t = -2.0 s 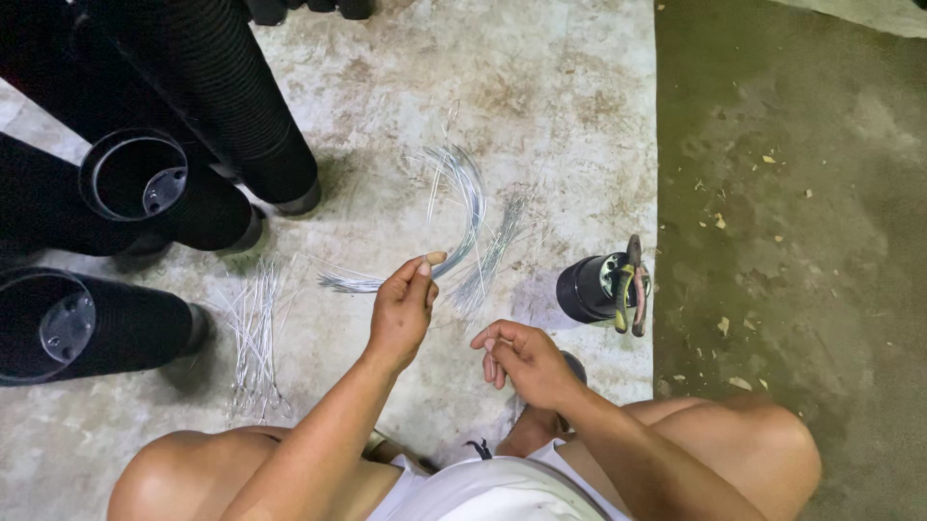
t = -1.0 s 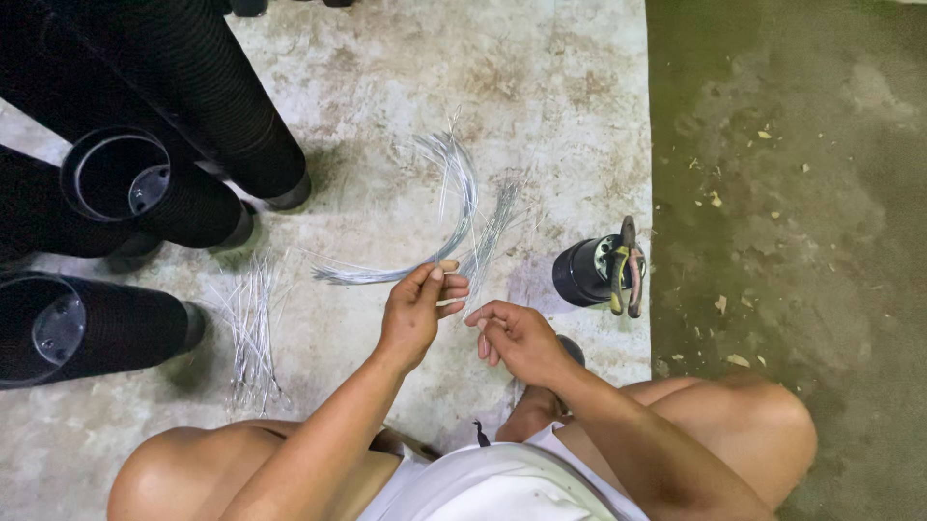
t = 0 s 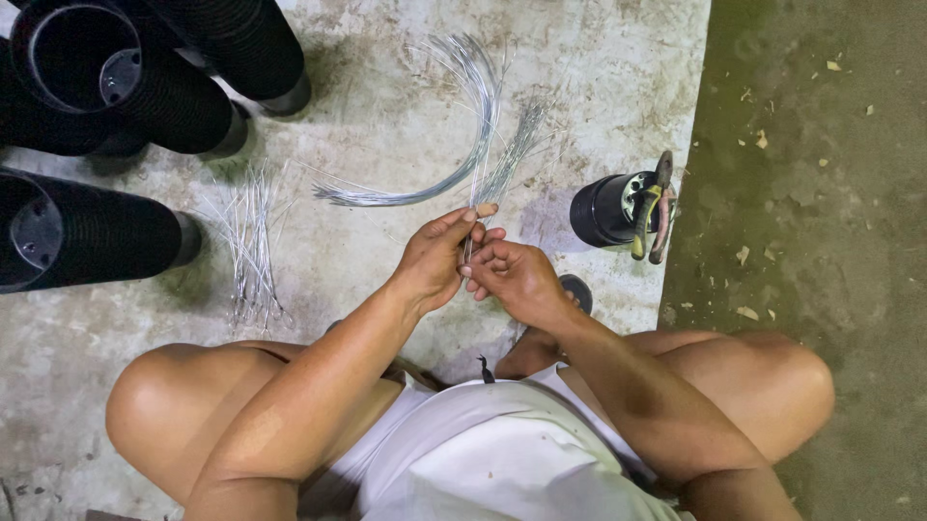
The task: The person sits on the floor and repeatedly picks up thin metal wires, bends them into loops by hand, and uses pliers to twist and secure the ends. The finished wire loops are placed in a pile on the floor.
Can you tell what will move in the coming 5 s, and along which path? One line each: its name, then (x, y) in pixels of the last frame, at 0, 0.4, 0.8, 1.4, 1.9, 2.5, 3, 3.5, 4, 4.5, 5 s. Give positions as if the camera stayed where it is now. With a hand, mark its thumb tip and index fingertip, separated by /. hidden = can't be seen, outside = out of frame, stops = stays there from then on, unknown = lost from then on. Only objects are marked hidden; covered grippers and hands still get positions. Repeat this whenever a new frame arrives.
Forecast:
small bunch of thin silver wires: (475, 188) (467, 194) (557, 182) (533, 222) (466, 239) (447, 251) (453, 247) (456, 247) (449, 257) (457, 257) (449, 258)
left hand: (467, 214)/(493, 212) (463, 216)/(480, 222) (495, 256)/(502, 273) (488, 259)/(501, 268) (500, 239)/(501, 237) (501, 245)/(505, 234) (500, 240)/(501, 231) (495, 238)/(499, 238) (497, 255)/(496, 247) (491, 262)/(497, 256) (499, 256)/(502, 250)
right hand: (467, 270)/(470, 274) (473, 272)/(471, 277) (617, 170)/(593, 150) (597, 181)/(593, 193) (515, 226)/(505, 231) (514, 225)/(518, 241) (535, 226)/(524, 221) (520, 239)/(516, 236) (522, 267)/(520, 257) (509, 267)/(504, 268) (520, 268)/(523, 260)

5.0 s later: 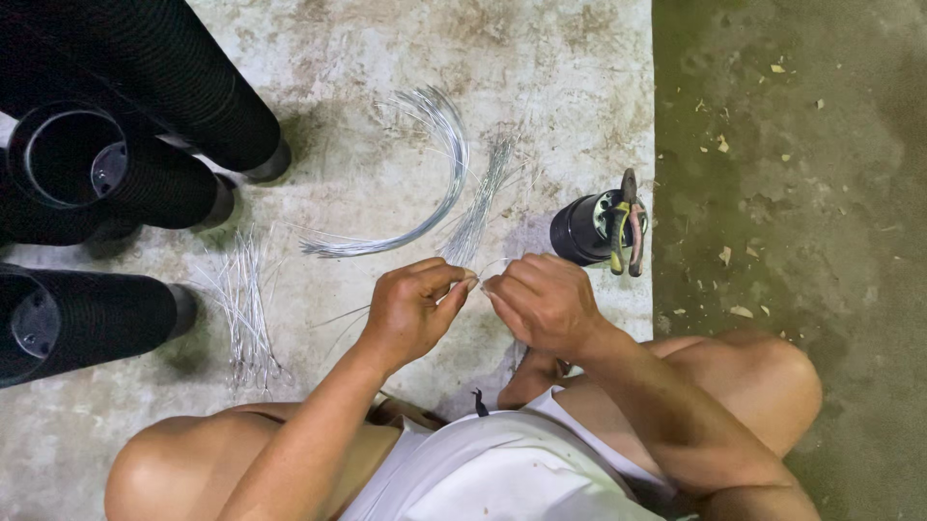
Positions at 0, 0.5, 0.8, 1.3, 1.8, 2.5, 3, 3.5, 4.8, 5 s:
small bunch of thin silver wires: (420, 294) (436, 301) (429, 299) (416, 296) (433, 308) (411, 296) (419, 308) (413, 307) (398, 304) (398, 303)
left hand: (468, 286)/(471, 279) (483, 312)/(484, 311) (469, 290)/(471, 281) (472, 287)/(472, 279) (486, 317)/(486, 313) (466, 291)/(468, 282) (479, 300)/(476, 297) (485, 313)/(482, 308) (483, 322)/(474, 318) (484, 323)/(473, 321)
right hand: (490, 295)/(491, 286) (497, 295)/(497, 302) (492, 294)/(488, 298) (495, 294)/(503, 295) (498, 302)/(496, 304) (503, 300)/(508, 295) (500, 312)/(501, 292) (502, 303)/(503, 308) (509, 323)/(511, 325) (507, 324)/(507, 329)

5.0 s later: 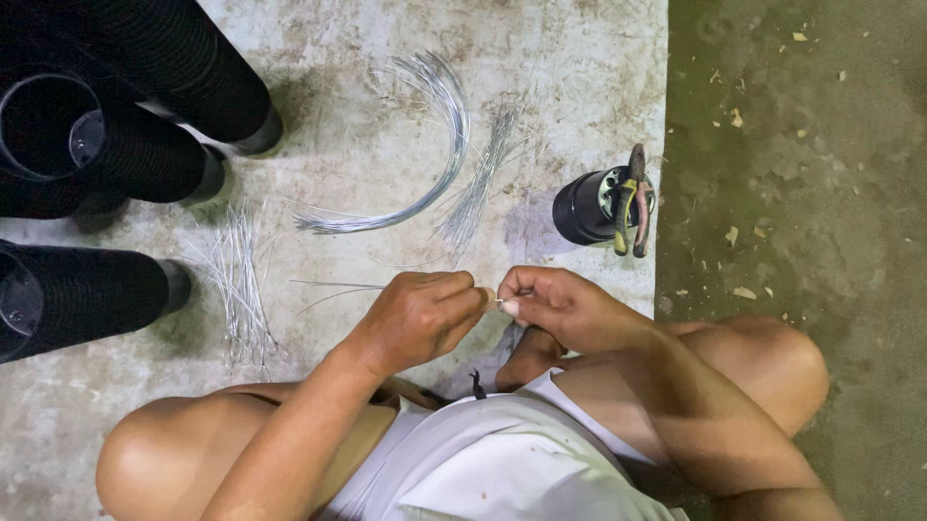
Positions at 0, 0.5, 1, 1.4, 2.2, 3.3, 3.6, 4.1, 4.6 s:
small bunch of thin silver wires: (394, 288) (399, 283) (407, 238) (385, 162) (532, 183) (479, 136) (469, 143) (477, 151) (480, 152)
pliers with yellow and pink handles: (634, 195) (634, 195) (634, 195) (634, 195) (627, 193) (464, 275) (461, 280) (464, 274) (463, 272)
left hand: (482, 309)/(472, 307) (486, 304)/(474, 298) (447, 259)/(444, 242) (491, 284)/(491, 243) (454, 253)/(473, 232) (407, 255)/(404, 264) (405, 253)/(402, 262) (394, 250)/(387, 248) (400, 248)/(398, 263)
right hand: (506, 309)/(506, 315) (509, 297)/(505, 290) (513, 263)/(512, 259) (490, 263)/(478, 263) (597, 236)/(654, 195) (475, 307)/(455, 277) (474, 312)/(454, 287) (476, 303)/(476, 296) (470, 306)/(452, 289)

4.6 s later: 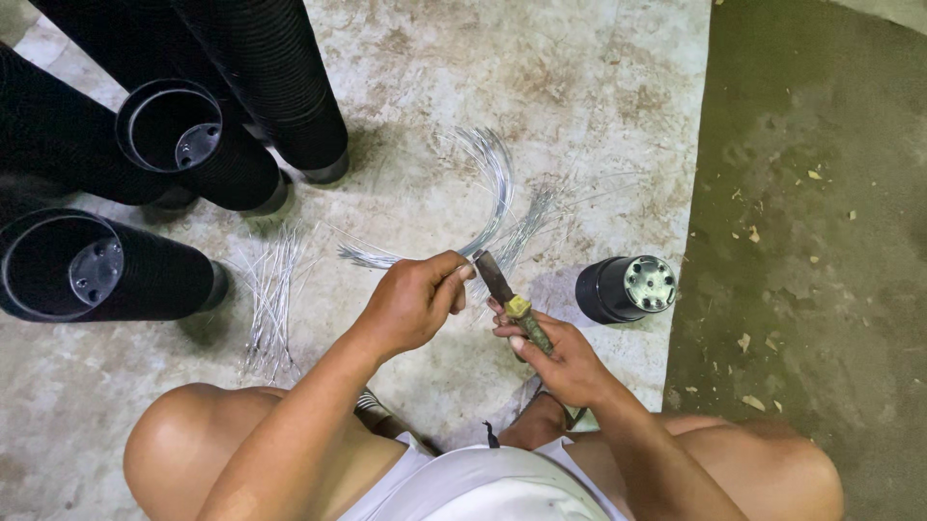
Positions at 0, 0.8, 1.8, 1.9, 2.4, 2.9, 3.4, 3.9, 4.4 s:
small bunch of thin silver wires: (553, 207) (543, 203) (572, 166) (573, 163) (569, 163) (555, 163) (544, 160) (545, 173) (538, 173)
left hand: (466, 275)/(460, 288) (462, 268)/(461, 263) (464, 262)/(476, 276) (466, 265)/(478, 278) (467, 270)/(476, 282) (468, 274)/(463, 258) (453, 289)/(457, 257) (462, 279)/(465, 274) (468, 272)/(476, 288)
right hand: (512, 342)/(497, 324) (512, 340)/(508, 328) (511, 340)/(503, 315) (511, 339)/(506, 320) (512, 340)/(509, 324) (517, 337)/(517, 327) (515, 344)/(508, 329) (515, 340)/(513, 327) (519, 344)/(508, 320)

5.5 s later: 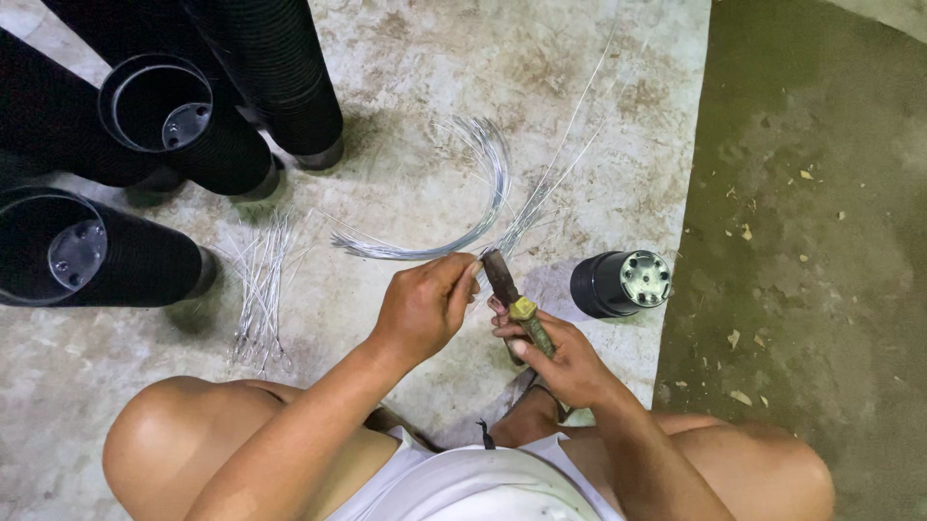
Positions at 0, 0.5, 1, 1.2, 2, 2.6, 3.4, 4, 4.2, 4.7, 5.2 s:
small bunch of thin silver wires: (552, 162) (554, 153) (561, 171) (562, 169) (537, 209) (539, 226) (609, 228) (590, 257) (588, 254) (582, 248) (362, 280)
pliers with yellow and pink handles: (521, 308) (516, 309) (522, 310) (520, 308) (651, 253) (650, 260) (645, 281) stops
left hand: (473, 271)/(476, 266) (465, 279)/(466, 261) (471, 272)/(474, 272) (473, 270)/(476, 276) (482, 266)/(499, 274) (491, 283)/(499, 289) (523, 315)/(521, 322) (531, 303)/(531, 319) (534, 303)/(531, 319) (525, 302)/(533, 312) (394, 285)/(392, 280)
right hand: (515, 346)/(499, 332) (514, 350)/(502, 337) (518, 341)/(508, 312) (515, 338)/(510, 315) (627, 274)/(649, 278) (617, 269)/(628, 263) (534, 297)/(530, 298) (568, 269)/(559, 271) (572, 266)/(564, 262) (562, 264)/(551, 264) (502, 312)/(501, 294)

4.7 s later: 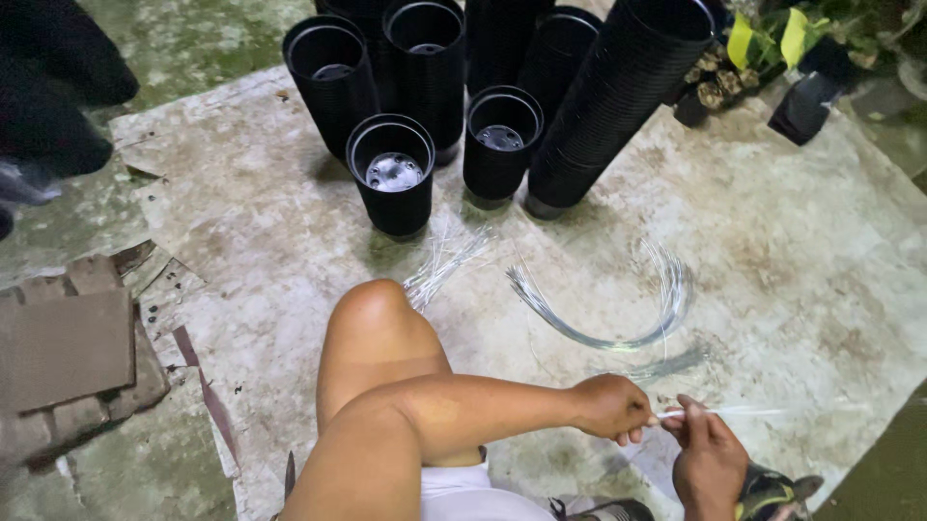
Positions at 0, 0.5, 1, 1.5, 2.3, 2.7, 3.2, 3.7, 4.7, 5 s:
small bunch of thin silver wires: (731, 412) (507, 294) (445, 234) hidden hidden hidden hidden hidden hidden hidden
single thin silver wire: hidden hidden hidden hidden (601, 405) (632, 412) (730, 452) (618, 464) (653, 384) (634, 380)
left hand: (648, 414)/(646, 429) (526, 317)/(528, 312) (422, 257)/(409, 252) (532, 343)/(545, 338) (574, 364)/(581, 366) (584, 363)/(595, 365) (603, 265)/(610, 258) (625, 310)/(638, 306) (659, 396)/(664, 391) (656, 397)/(660, 391)
right hand: (696, 411)/(681, 403) (614, 407)/(619, 392) (606, 405)/(613, 391) (614, 435)/(625, 417) (633, 394)/(654, 402) (718, 426)/(719, 416) (753, 436)/(780, 424) (630, 417)/(641, 388) (672, 401)/(692, 387) (669, 398)/(689, 385)

